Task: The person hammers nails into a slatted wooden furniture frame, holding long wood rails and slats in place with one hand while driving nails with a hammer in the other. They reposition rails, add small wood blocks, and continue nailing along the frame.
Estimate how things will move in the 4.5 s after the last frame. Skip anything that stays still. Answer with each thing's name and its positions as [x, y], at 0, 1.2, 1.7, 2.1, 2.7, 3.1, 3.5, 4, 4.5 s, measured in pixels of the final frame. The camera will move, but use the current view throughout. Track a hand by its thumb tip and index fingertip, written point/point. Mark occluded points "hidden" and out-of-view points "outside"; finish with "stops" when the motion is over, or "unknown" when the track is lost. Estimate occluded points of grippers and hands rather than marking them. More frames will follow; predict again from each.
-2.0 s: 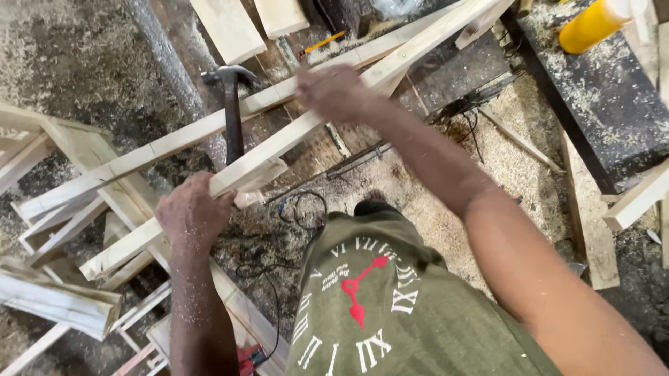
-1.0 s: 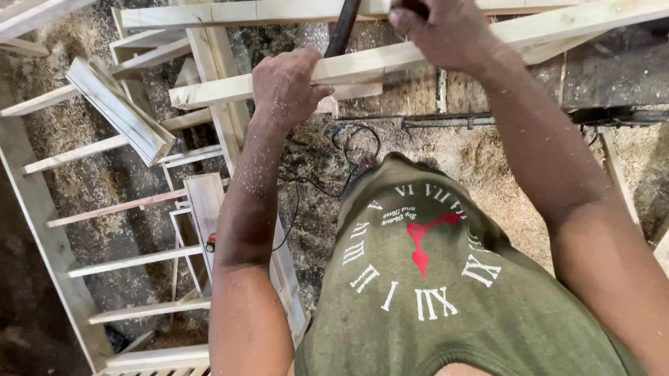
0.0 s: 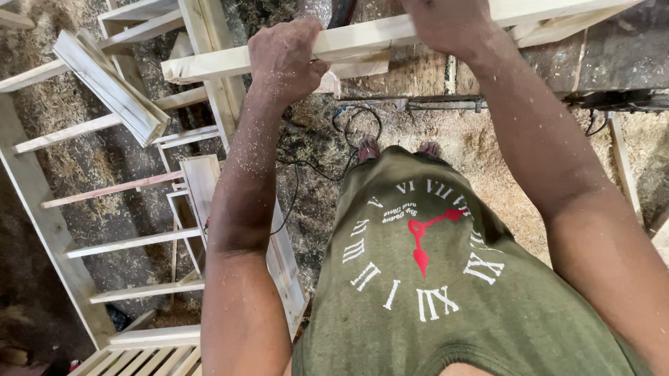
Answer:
long wooden rail: [429, 26] [421, 37] [424, 30] [420, 32] [421, 31] [423, 23] outside outside outside
small angled wood block: [361, 66] [372, 69] [374, 65] [376, 68] [381, 66] [384, 59] [383, 44] stops
steel nail: hidden hidden hidden hidden hidden hidden [465, 137] [474, 175] [475, 160]
left hand: [323, 63]/[314, 41] [333, 62]/[333, 39] [340, 61]/[332, 37] [338, 60]/[333, 34] [345, 61]/[336, 33] [350, 55]/[337, 30] [356, 46]/[337, 27] [362, 37]/[347, 11] [362, 22]/[354, 7]

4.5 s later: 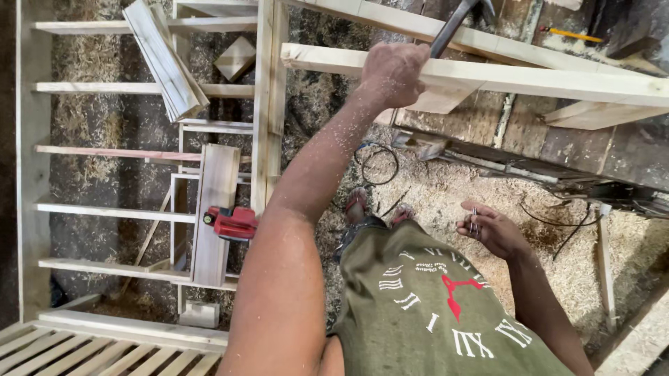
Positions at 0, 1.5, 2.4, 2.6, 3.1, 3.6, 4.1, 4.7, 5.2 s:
claw hammer: [453, 25] [454, 32] outside outside [365, 129] [363, 148] [366, 151] [379, 83] [405, 45]
long wooden rail: [502, 78] [523, 83] stops
steel nail: [473, 219] hidden [459, 37] [455, 48] [434, 57] [425, 61] stops
left hand: [415, 82]/[412, 69] [420, 95]/[414, 78] [421, 21]/[410, 18] [379, 47]/[367, 37] [375, 156]/[362, 155] [377, 171]/[364, 170] [372, 173]/[363, 173] [374, 129]/[363, 129] [403, 87]/[384, 77]
right hand: [474, 214]/[462, 205] [457, 46]/[460, 49] [450, 52]/[459, 36] [447, 57]/[454, 44] [433, 63]/[434, 64] [425, 66]/[426, 57] [424, 67]/[425, 60] [425, 71]/[426, 65] [424, 71]/[427, 72]

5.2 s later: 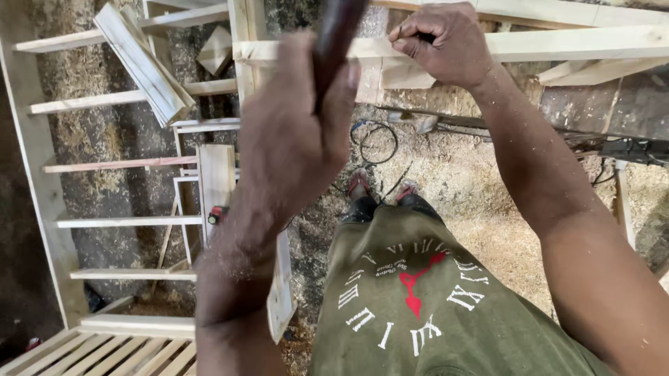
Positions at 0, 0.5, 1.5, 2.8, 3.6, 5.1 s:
claw hammer: [338, 31] [352, 73] [350, 77] [353, 66] [63, 143] [337, 76]
left hand: [346, 79]/[328, 68] [347, 116]/[328, 116] [347, 111]/[330, 112] [339, 104]/[326, 105] [172, 126]/[139, 31] [331, 122]/[313, 112]
right hand: [394, 42]/[398, 43] [400, 48]/[405, 44] [397, 73]/[425, 57] [394, 69]/[404, 45] [396, 70]/[396, 38] [418, 76]/[421, 57]

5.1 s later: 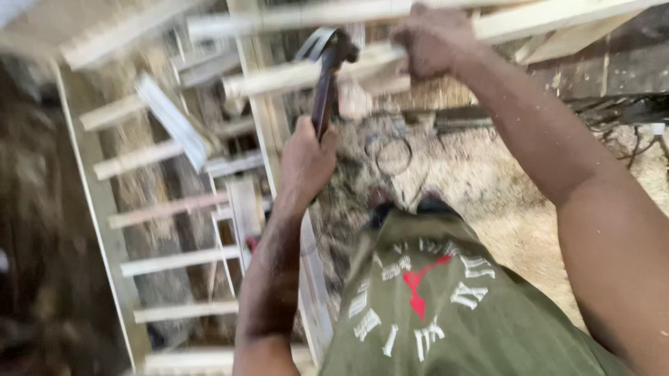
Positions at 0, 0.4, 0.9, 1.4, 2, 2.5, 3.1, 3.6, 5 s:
claw hammer: [325, 86] [33, 177] [281, 14] [289, 16] [287, 19] [295, 14] [284, 45] [343, 138] [308, 39]
long wooden rail: [476, 31] [478, 29] [492, 14] [518, 10] [525, 13] [498, 15] [483, 20] stops
left hand: [326, 128]/[310, 122] [226, 96]/[194, 65] [312, 56]/[283, 62] [317, 68]/[288, 65] [312, 76]/[286, 71] [323, 61]/[290, 62] [309, 80]/[294, 90] [355, 167]/[343, 171] [324, 65]/[301, 61]
right hand: [406, 73]/[406, 56] [410, 66]/[411, 52] [417, 53]/[408, 38] outside outside [408, 15]/[405, 9] [401, 13]/[395, 13] [399, 16]/[392, 17] [398, 29]/[399, 31]

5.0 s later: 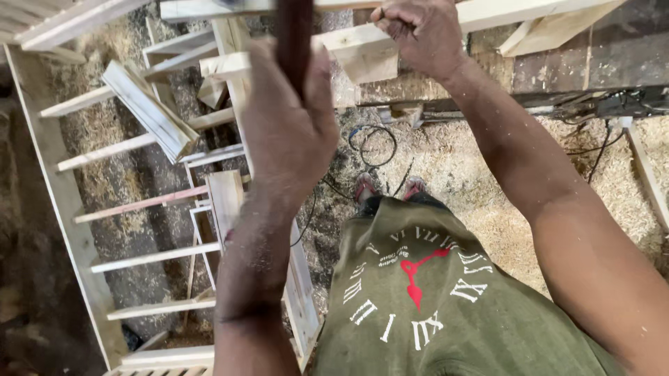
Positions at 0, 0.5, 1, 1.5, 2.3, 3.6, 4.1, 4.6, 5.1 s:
claw hammer: [294, 31] [350, 52] [329, 70] [302, 38] [336, 52] hidden [243, 10] [324, 57] [330, 83]
long wooden rail: [460, 17] [460, 17] [472, 12] [458, 24] [453, 19] [461, 19] [453, 19] [456, 24] [440, 31]
steel nail: [378, 17] [383, 24] [387, 31] [387, 31] [387, 31] hidden hidden hidden hidden
left hand: [310, 58]/[286, 52] [343, 98]/[326, 101] [329, 108]/[309, 107] [307, 89]/[290, 89] [336, 93]/[314, 87] [152, 65]/[129, 47] [250, 78]/[250, 98] [328, 105]/[308, 102] [331, 127]/[320, 130]
right hand: [379, 21]/[381, 23] [384, 20]/[380, 23] [417, 60]/[427, 40] [412, 54]/[419, 47] [402, 63]/[404, 46] [404, 52]/[405, 42] [402, 47]/[398, 41] [407, 56]/[399, 46] [393, 59]/[384, 49]

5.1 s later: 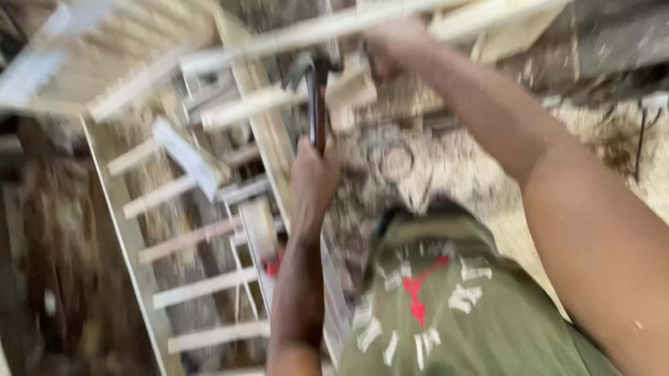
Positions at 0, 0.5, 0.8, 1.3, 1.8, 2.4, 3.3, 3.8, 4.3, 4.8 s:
claw hammer: [317, 102] [356, 182] [398, 123] [440, 38] outside stops
long wooden rail: [423, 33] [425, 42] [433, 46] [445, 69] [446, 57] [500, 36] [423, 43] [409, 63] [411, 52] [415, 91]
small angled wood block: [352, 92] [342, 97] [329, 100] hidden hidden hidden hidden hidden hidden hidden
left hand: [328, 144]/[320, 149] [363, 204]/[353, 207] [391, 148]/[377, 136] [440, 98]/[430, 74] [419, 145]/[418, 126] [521, 48]/[500, 19] [278, 118]/[262, 97] [385, 86]/[356, 51] [431, 58]/[407, 34] outside
right hand: [385, 69]/[375, 61] [381, 76]/[365, 69] [370, 86]/[361, 77] [373, 105]/[367, 86] [330, 120]/[323, 86] outside [614, 5]/outside outside outside outside

